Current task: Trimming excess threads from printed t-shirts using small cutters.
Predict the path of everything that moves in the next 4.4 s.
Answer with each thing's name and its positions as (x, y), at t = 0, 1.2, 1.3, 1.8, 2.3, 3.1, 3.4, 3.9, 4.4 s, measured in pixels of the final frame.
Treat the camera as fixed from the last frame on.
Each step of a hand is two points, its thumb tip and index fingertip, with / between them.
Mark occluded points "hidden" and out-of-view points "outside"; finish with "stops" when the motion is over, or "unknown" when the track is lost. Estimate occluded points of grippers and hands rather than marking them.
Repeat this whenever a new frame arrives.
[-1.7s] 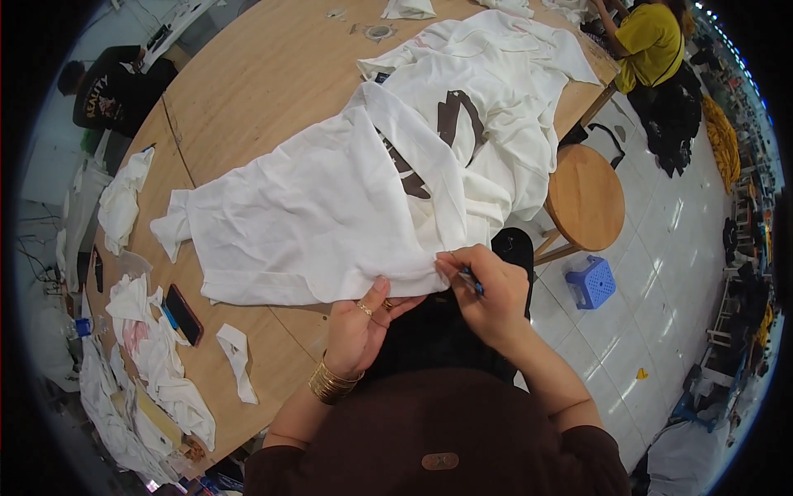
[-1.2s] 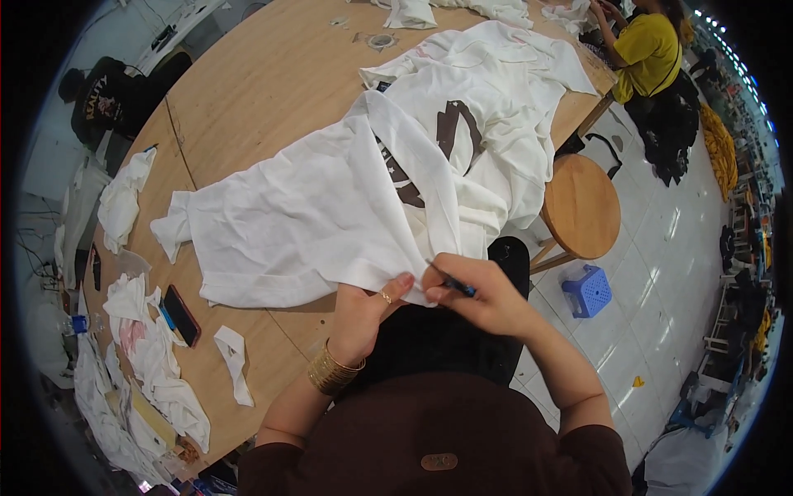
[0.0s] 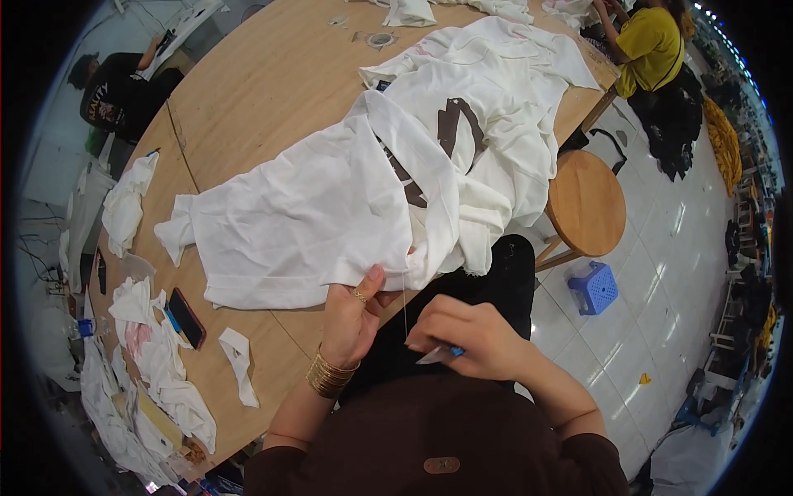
blue-handled thread snips: (449, 352) (445, 310) (444, 310) (474, 301) (450, 304) (474, 290) (454, 310) (475, 299) (482, 279)
left hand: (375, 264)/(378, 241) (381, 268)/(388, 243) (382, 268)/(390, 241) (385, 272)/(391, 245) (406, 280)/(410, 261) (402, 273)/(408, 260) (402, 276)/(408, 262) (404, 281)/(411, 265) (409, 284)/(416, 268)
right hand: (431, 346)/(424, 336) (443, 284)/(420, 325) (444, 281)/(426, 326) (435, 298)/(452, 296) (434, 284)/(438, 270) (450, 288)/(449, 294) (433, 306)/(436, 331) (444, 290)/(441, 279) (455, 279)/(458, 272)

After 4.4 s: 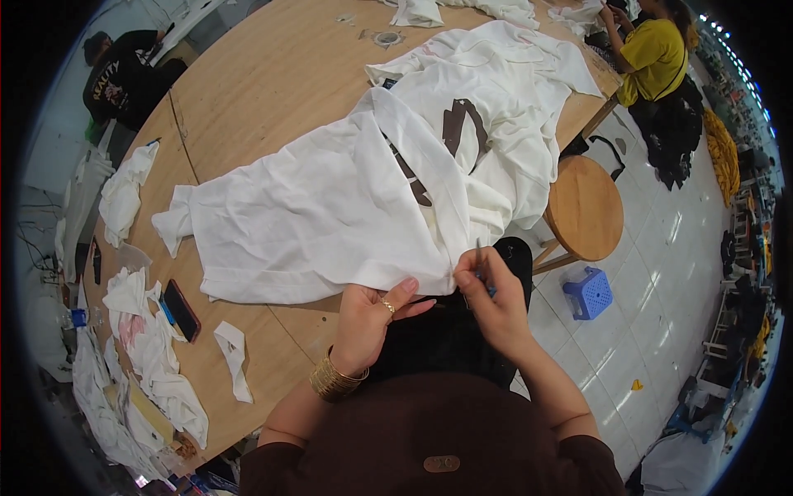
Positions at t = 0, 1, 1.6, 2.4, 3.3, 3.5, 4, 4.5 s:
blue-handled thread snips: (484, 278) (457, 312) (483, 286) (482, 292) (455, 303) (455, 302) (478, 286) (515, 252)
left hand: (412, 280)/(419, 264) (412, 284)/(418, 272) (412, 283)/(419, 268) (407, 279)/(413, 265) (388, 269)/(403, 260) (390, 269)/(404, 260) stops
right hand: (458, 277)/(461, 269) (445, 292)/(438, 314) (451, 277)/(450, 263) (459, 277)/(460, 274) (438, 291)/(428, 308) (437, 291)/(430, 311) (445, 277)/(447, 275) (481, 246)/(480, 245)

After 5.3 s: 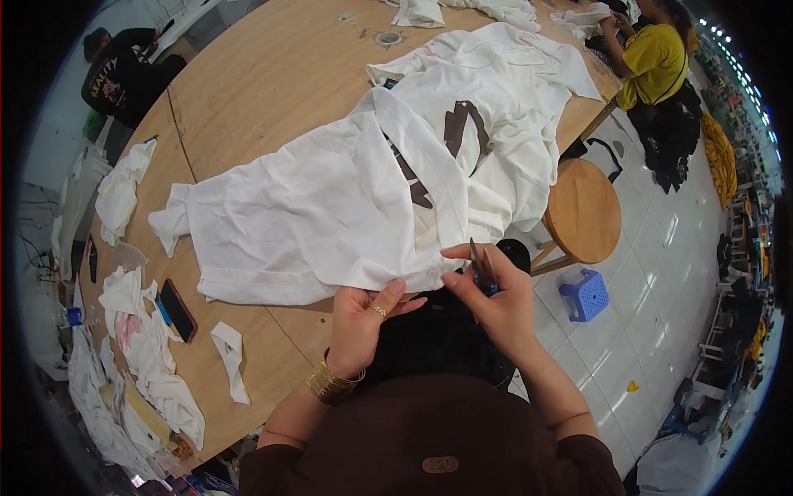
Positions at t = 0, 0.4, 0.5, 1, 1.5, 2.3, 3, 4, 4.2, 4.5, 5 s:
white printed t-shirt: (354, 205) (356, 204) (358, 203) (353, 198) (358, 203) (352, 204) (343, 206) (331, 212) (330, 209) (332, 205) (336, 202)
blue-handled thread snips: (483, 275) (479, 278) (476, 278) (493, 264) (461, 296) (513, 263) (460, 246) (450, 238) (447, 242) (462, 244) (437, 276)
left hand: (398, 279)/(408, 264) (396, 277)/(406, 260) (396, 275)/(405, 259) (370, 257)/(370, 241) (405, 273)/(405, 256) (401, 276)/(401, 259) (393, 273)/(399, 260) (398, 284)/(400, 265) (392, 273)/(394, 263) (382, 262)/(385, 259) (370, 256)/(368, 228)
right hand: (450, 277)/(449, 265) (450, 273)/(456, 268) (450, 278)/(457, 274) (474, 265)/(478, 262) (435, 283)/(434, 266) (491, 264)/(490, 235) (430, 262)/(436, 269) (415, 252)/(420, 248) (413, 251)/(415, 241) (419, 241)/(426, 223) (414, 268)/(413, 252)

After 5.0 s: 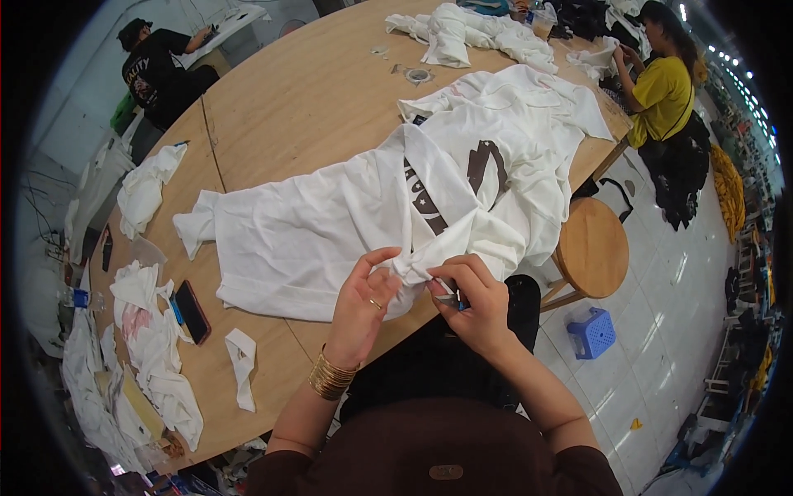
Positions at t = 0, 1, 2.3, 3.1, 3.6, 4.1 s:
blue-handled thread snips: (456, 298) (486, 302) (464, 307) (487, 299) (467, 325) (468, 327)
left hand: (396, 276)/(395, 250) (418, 289)/(417, 296) (418, 299)/(417, 287) (423, 305)/(430, 299) stops
right hand: (435, 290)/(436, 274) (468, 299)/(457, 296) (444, 302)/(441, 285) (459, 300)/(461, 291) (452, 323)/(442, 335) (452, 323)/(446, 340)

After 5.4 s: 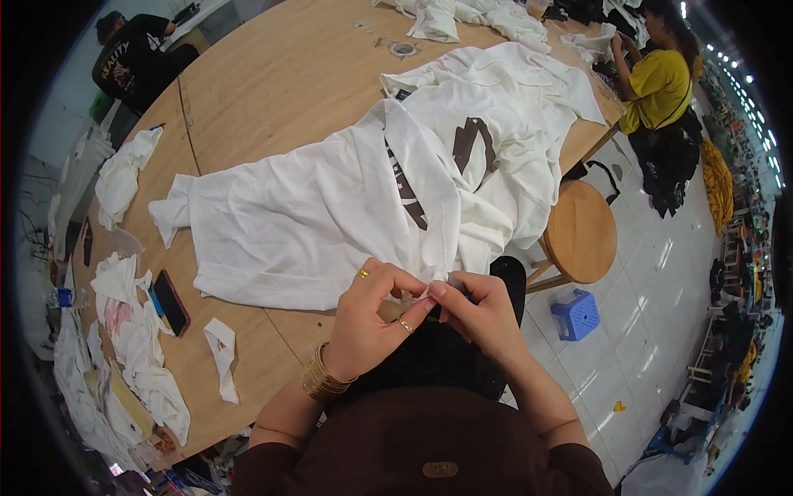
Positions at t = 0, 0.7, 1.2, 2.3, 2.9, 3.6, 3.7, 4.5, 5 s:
white printed t-shirt: (349, 213) (346, 216) (352, 213) (351, 216) (355, 214) (354, 200) (362, 200) (370, 207) (359, 214)
blue-handled thread snips: (458, 293) (482, 309) (469, 314) (457, 292) (469, 298) (434, 299) (433, 297) (472, 292) (460, 302)
left hand: (425, 299)/(418, 293) (417, 295)/(409, 291) (419, 294)/(414, 286) (423, 295)/(426, 285) (409, 293)/(417, 285) (394, 296)/(395, 289) (397, 296)/(392, 288) (416, 286)/(416, 283) (418, 290)/(423, 288)
right hand: (433, 286)/(441, 312) (487, 263)/(484, 307) (442, 297)/(444, 276) (450, 299)/(461, 287) (449, 304)/(460, 290) (413, 299)/(419, 284) (416, 298)/(426, 283) (452, 304)/(465, 275) (447, 309)/(457, 291)

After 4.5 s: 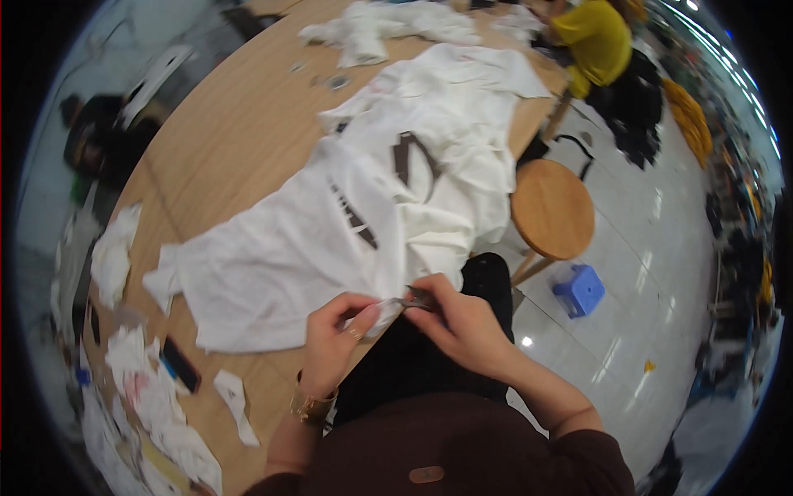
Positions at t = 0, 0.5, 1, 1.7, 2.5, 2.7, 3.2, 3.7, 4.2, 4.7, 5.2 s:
white printed t-shirt: (312, 248) (306, 256) (306, 254) (306, 254) (305, 251) (301, 253) (301, 251) (299, 244) (300, 248) (271, 275) (270, 291)
blue-handled thread snips: (425, 301) (416, 313) (415, 311) (420, 309) (473, 282) (422, 307) (378, 311) (395, 316) (419, 311) hidden hidden
left hand: (373, 308)/(375, 305) (375, 312)/(381, 308) (374, 312)/(380, 308) (387, 323)/(382, 316) (380, 316)/(375, 308) (380, 318)/(378, 308) (361, 310)/(355, 296) (354, 330)/(350, 324) (344, 328)/(343, 328) (384, 314)/(374, 302) (366, 313)/(362, 309)
right hand: (408, 317)/(415, 287) (405, 323)/(412, 304) (404, 321)/(411, 302) (392, 310)/(415, 322) (456, 245)/(457, 260) (409, 308)/(409, 288) (379, 319)/(377, 301) (370, 327)/(377, 315) (394, 318)/(409, 306) (410, 295)/(423, 291) (397, 292)/(399, 287)

